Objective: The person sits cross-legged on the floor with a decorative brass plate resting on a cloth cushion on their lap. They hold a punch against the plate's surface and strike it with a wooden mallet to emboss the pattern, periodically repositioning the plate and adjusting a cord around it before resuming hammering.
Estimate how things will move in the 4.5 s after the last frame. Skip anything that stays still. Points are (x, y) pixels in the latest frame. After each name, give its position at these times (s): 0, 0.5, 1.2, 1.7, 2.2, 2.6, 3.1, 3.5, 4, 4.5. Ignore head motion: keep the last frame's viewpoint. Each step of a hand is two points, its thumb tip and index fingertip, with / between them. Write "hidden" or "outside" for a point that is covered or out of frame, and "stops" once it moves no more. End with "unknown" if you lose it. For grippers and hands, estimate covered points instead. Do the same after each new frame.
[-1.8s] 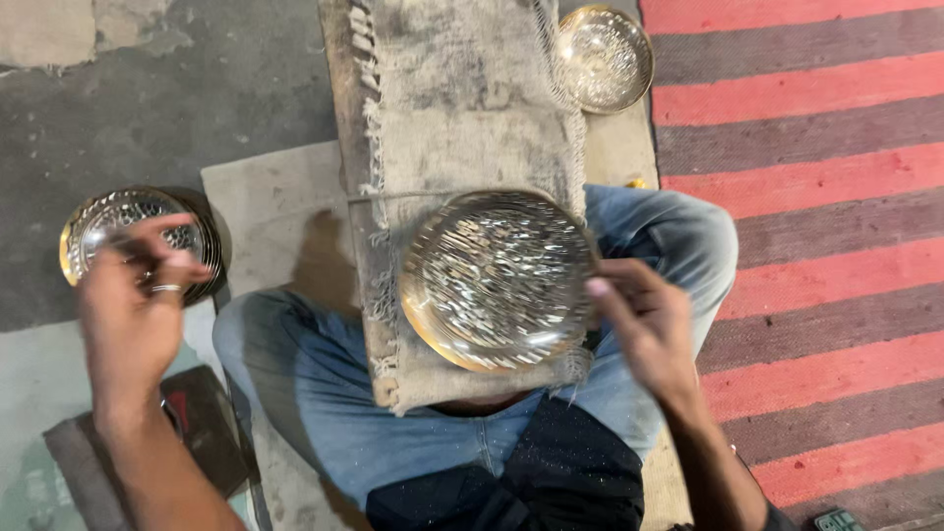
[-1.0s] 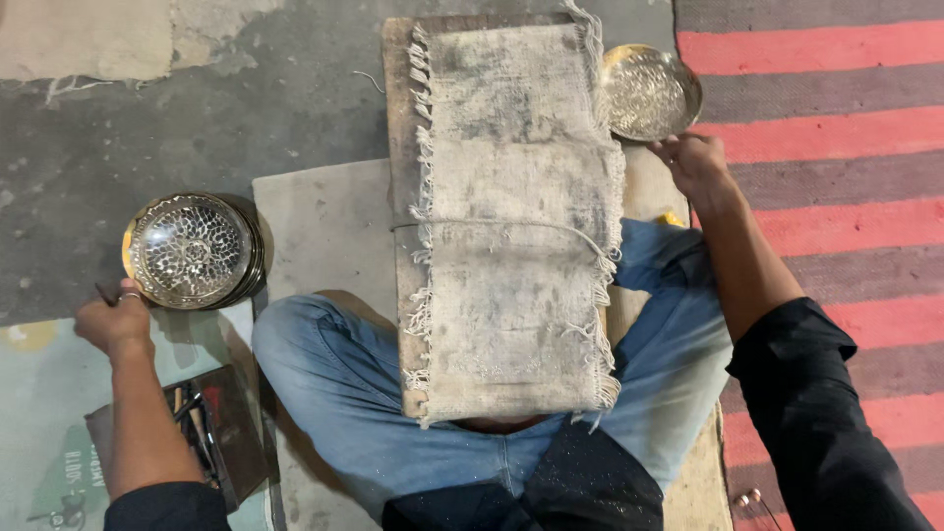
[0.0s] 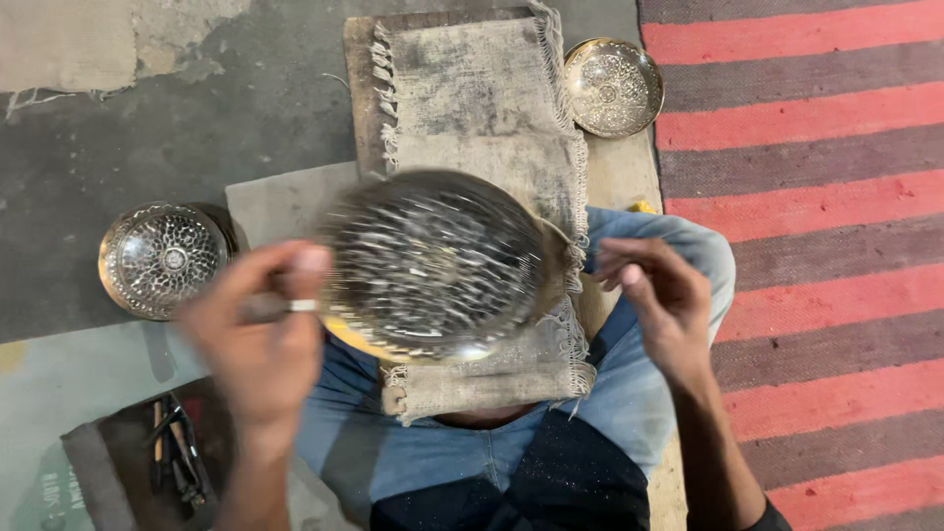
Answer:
engraved brass plate: (435, 265) (485, 295) stops
metal punch: (227, 267) (345, 234) (357, 173) (343, 191) (342, 197) (346, 213) (343, 205) (344, 213) (341, 226) (349, 301)
thin beige cord: (558, 233) hidden hidden hidden hidden hidden hidden hidden hidden (390, 268)
frayed beige cloth: (481, 162) (481, 162) (476, 198) stops
left hand: (311, 259)/(304, 259) (380, 196)/(372, 150) (405, 154)/(413, 123) (383, 162)/(395, 134) (391, 169)/(383, 124) (380, 171)/(357, 117) (359, 160)/(359, 116) (375, 173)/(360, 122) (377, 193)/(348, 136) (395, 276)/(389, 262)
right hand: (618, 266)/(605, 241) (596, 270)/(590, 243) (574, 247)/(572, 190) (573, 255)/(567, 199) (575, 223)/(570, 174) (616, 164)/(564, 102) (619, 158)/(560, 98) (580, 248)/(569, 246) (579, 259)/(573, 249) (576, 274)/(576, 261)

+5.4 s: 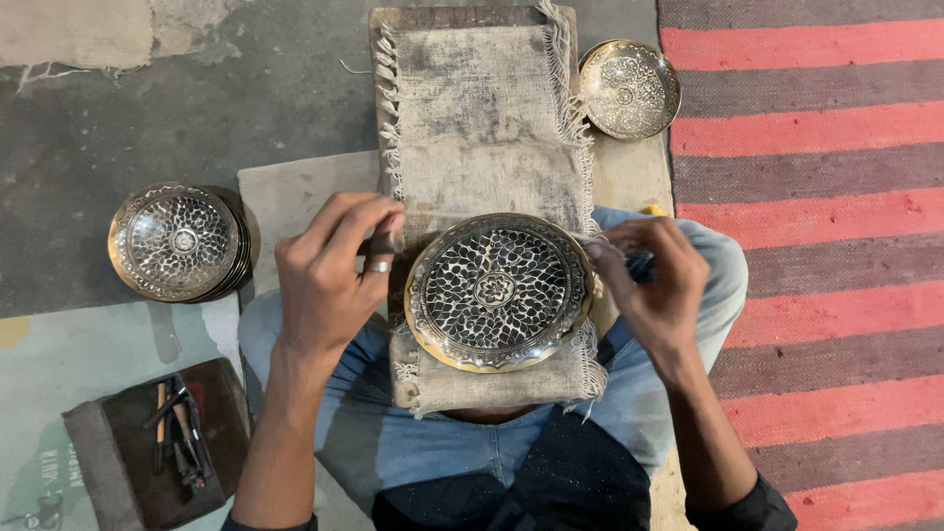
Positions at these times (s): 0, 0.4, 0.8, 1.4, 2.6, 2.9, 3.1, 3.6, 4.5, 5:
metal punch: (383, 243) (351, 270) (341, 212) (366, 178) (365, 312) (362, 306) (361, 305) (363, 305) (380, 283) (379, 283)
thin beige cord: (494, 218) (510, 251) (494, 272) (491, 280) (486, 273) (484, 273) (484, 274) (485, 275) (495, 252) (494, 252)
left hand: (396, 217)/(393, 204) (394, 270)/(391, 240) (370, 182)/(379, 160) (389, 155)/(388, 141) (400, 286)/(396, 254) (394, 287)/(387, 262) (394, 286)/(386, 263) (396, 285)/(388, 261) (407, 261)/(400, 243) (406, 260)/(399, 242)
right hand: (591, 241)/(603, 231) (627, 245)/(641, 235) (578, 221)/(581, 194) (578, 197)/(578, 181) (580, 269)/(582, 255) (580, 273)/(580, 263) (578, 273)/(578, 260) (582, 271)/(581, 259) (585, 249)/(585, 239) (585, 250)/(583, 238)

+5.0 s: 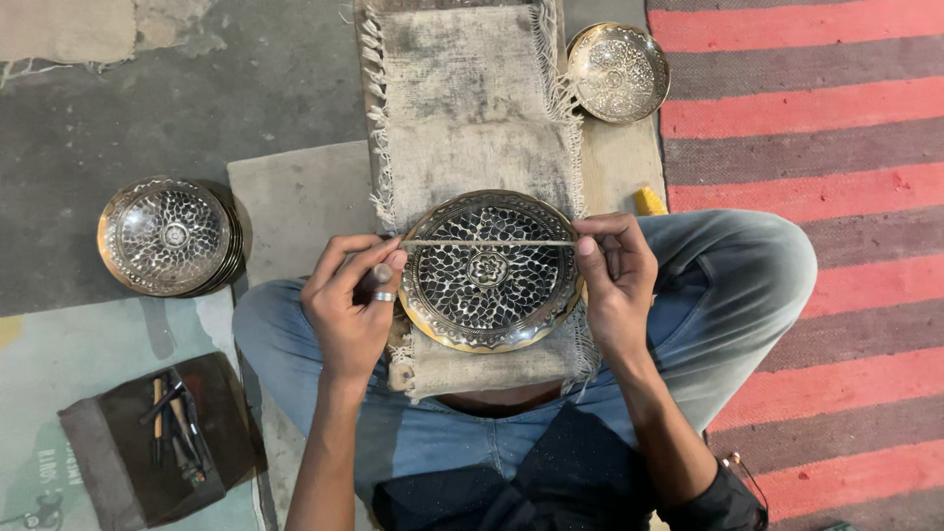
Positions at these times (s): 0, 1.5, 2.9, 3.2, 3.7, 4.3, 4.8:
metal punch: (376, 277) (357, 213) (353, 168) (348, 158) (266, 235) (269, 305) (314, 313)
left hand: (402, 254)/(394, 236) (367, 186)/(374, 172) (364, 153)/(372, 142) (361, 144)/(375, 117) (303, 193)/(292, 182) (299, 305)/(288, 289) (348, 316)/(328, 288)
right hand: (581, 239)/(578, 227) (567, 208)/(567, 196) (571, 215)/(574, 203) (564, 226)/(563, 214) (647, 223)/(642, 217) (821, 261)/(816, 257) (712, 316)/(734, 296)

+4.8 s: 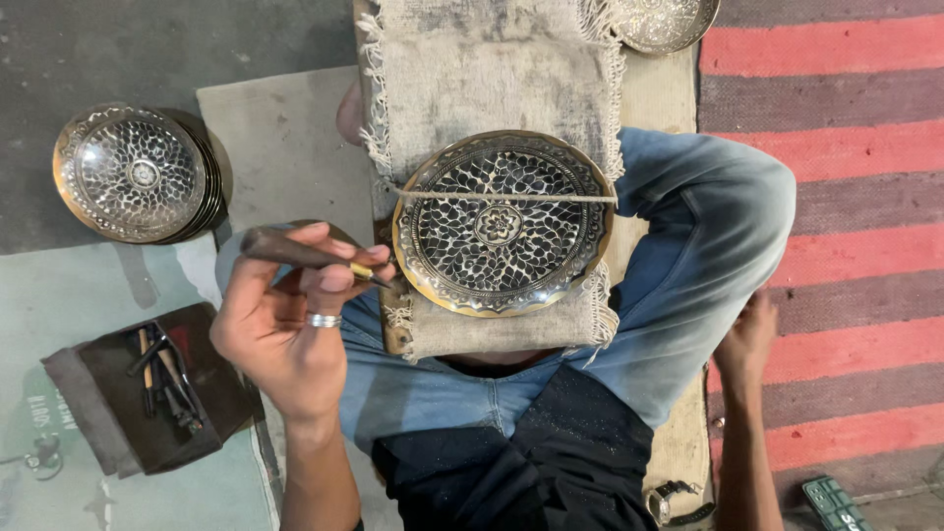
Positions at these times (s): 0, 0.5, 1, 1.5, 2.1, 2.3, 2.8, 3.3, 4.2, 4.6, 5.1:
metal punch: (307, 257) (430, 261) (449, 264) (446, 268) (447, 272) (446, 272) (442, 271) (438, 266) (443, 265) stops
wooden mallet with red tape: hidden hidden (874, 263) (640, 235) (589, 212) (592, 213) (580, 215) (576, 210) (742, 140) (637, 170) (569, 229)
left hand: (342, 261)/(320, 231) (469, 280)/(444, 243) (469, 269)/(459, 245) (453, 269)/(446, 247) (456, 272)/(449, 250) (452, 274)/(444, 247) (450, 278)/(442, 247) (440, 273)/(435, 247) (448, 267)/(449, 251) (441, 268)/(450, 237) (438, 270)/(446, 240)
right hand: (710, 267)/(734, 248) (676, 327)/(687, 304) (856, 286)/(881, 243) (744, 217)/(747, 170) (734, 190)/(701, 165) (725, 195)/(697, 165) (711, 209)/(678, 175) (688, 215)/(684, 167) (669, 246)/(679, 185) (690, 211)/(716, 154) (689, 235)/(665, 206)

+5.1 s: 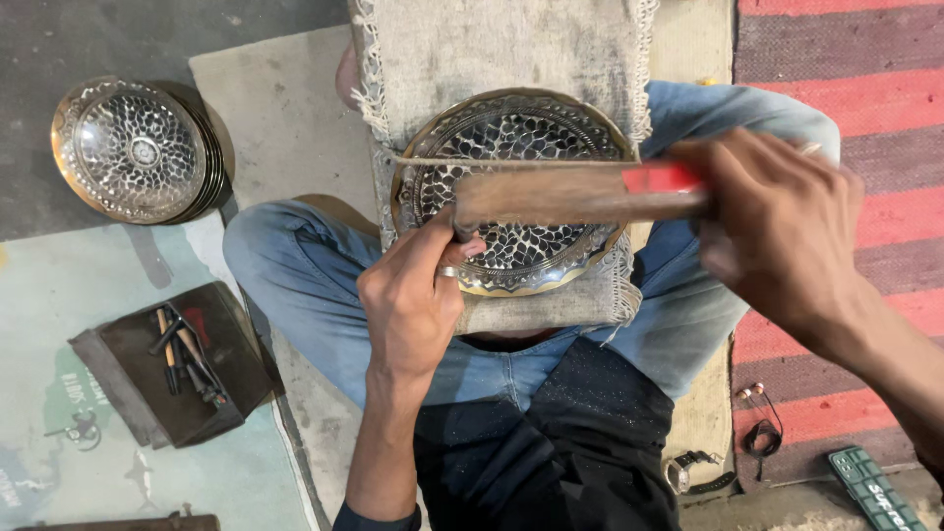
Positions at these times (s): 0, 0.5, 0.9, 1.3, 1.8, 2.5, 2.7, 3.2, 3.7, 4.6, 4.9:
metal punch: (465, 232) (467, 225) (472, 223) (467, 220) (451, 233) (505, 213) (507, 214) (504, 214) (510, 209) stops
wooden mallet with red tape: (587, 193) (652, 146) (653, 141) (675, 113) (717, 142) (672, 178) (708, 168) (648, 187) (633, 194) (711, 193) (733, 160)
left hand: (452, 239)/(460, 209) (446, 247)/(461, 204) (455, 239)/(466, 206) (462, 230)/(472, 203) (455, 225)/(464, 204) (455, 238)/(494, 191) stops
right hand: (715, 196)/(691, 165) (681, 196)/(710, 151) (684, 209)/(709, 157) (698, 184)/(735, 136) (713, 195)/(764, 154) (701, 219)/(742, 174) (705, 209)/(746, 166) (695, 216)/(708, 186) (698, 238)/(701, 195) (681, 225)/(724, 187) (684, 241)/(727, 223)

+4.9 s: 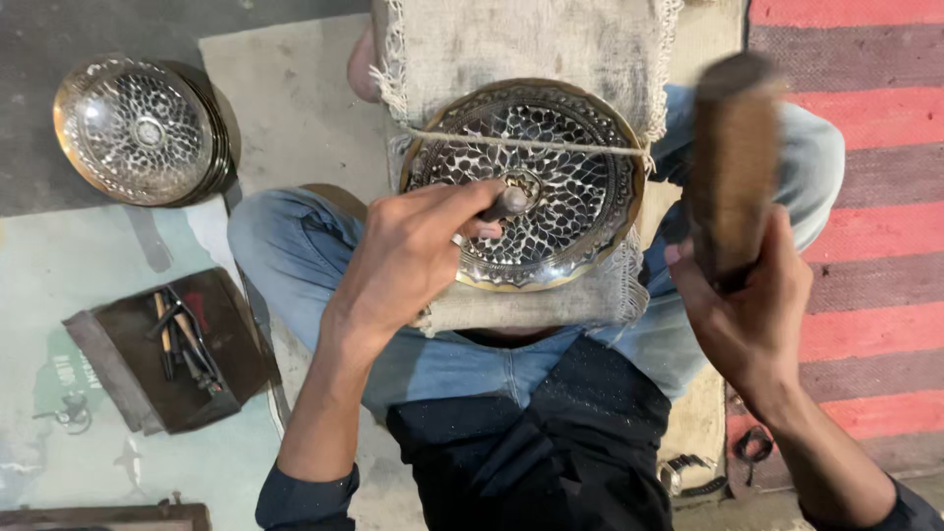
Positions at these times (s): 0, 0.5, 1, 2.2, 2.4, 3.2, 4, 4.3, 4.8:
metal punch: (507, 202) (506, 208) (537, 209) (529, 234) (529, 233) (528, 234) (530, 228) (537, 207) (539, 221)
wooden mallet with red tape: (733, 170) (741, 200) (844, 332) (702, 277) (729, 274) (757, 289) (624, 264) (841, 290) (743, 262)
left hand: (456, 222)/(499, 187) (456, 223)/(498, 190) (475, 220)/(550, 192) (454, 207)/(519, 223) (453, 209)/(517, 222) (451, 209)/(523, 222) (459, 211)/(530, 217) (471, 210)/(534, 199) (476, 206)/(540, 207)
right hand: (682, 248)/(724, 232) (693, 225)/(745, 200) (736, 305)/(780, 291) (651, 327)/(693, 301) (648, 325)/(689, 306) (663, 321)/(699, 301) (673, 321)/(693, 296) (709, 314)/(766, 276) (687, 287)/(746, 271)

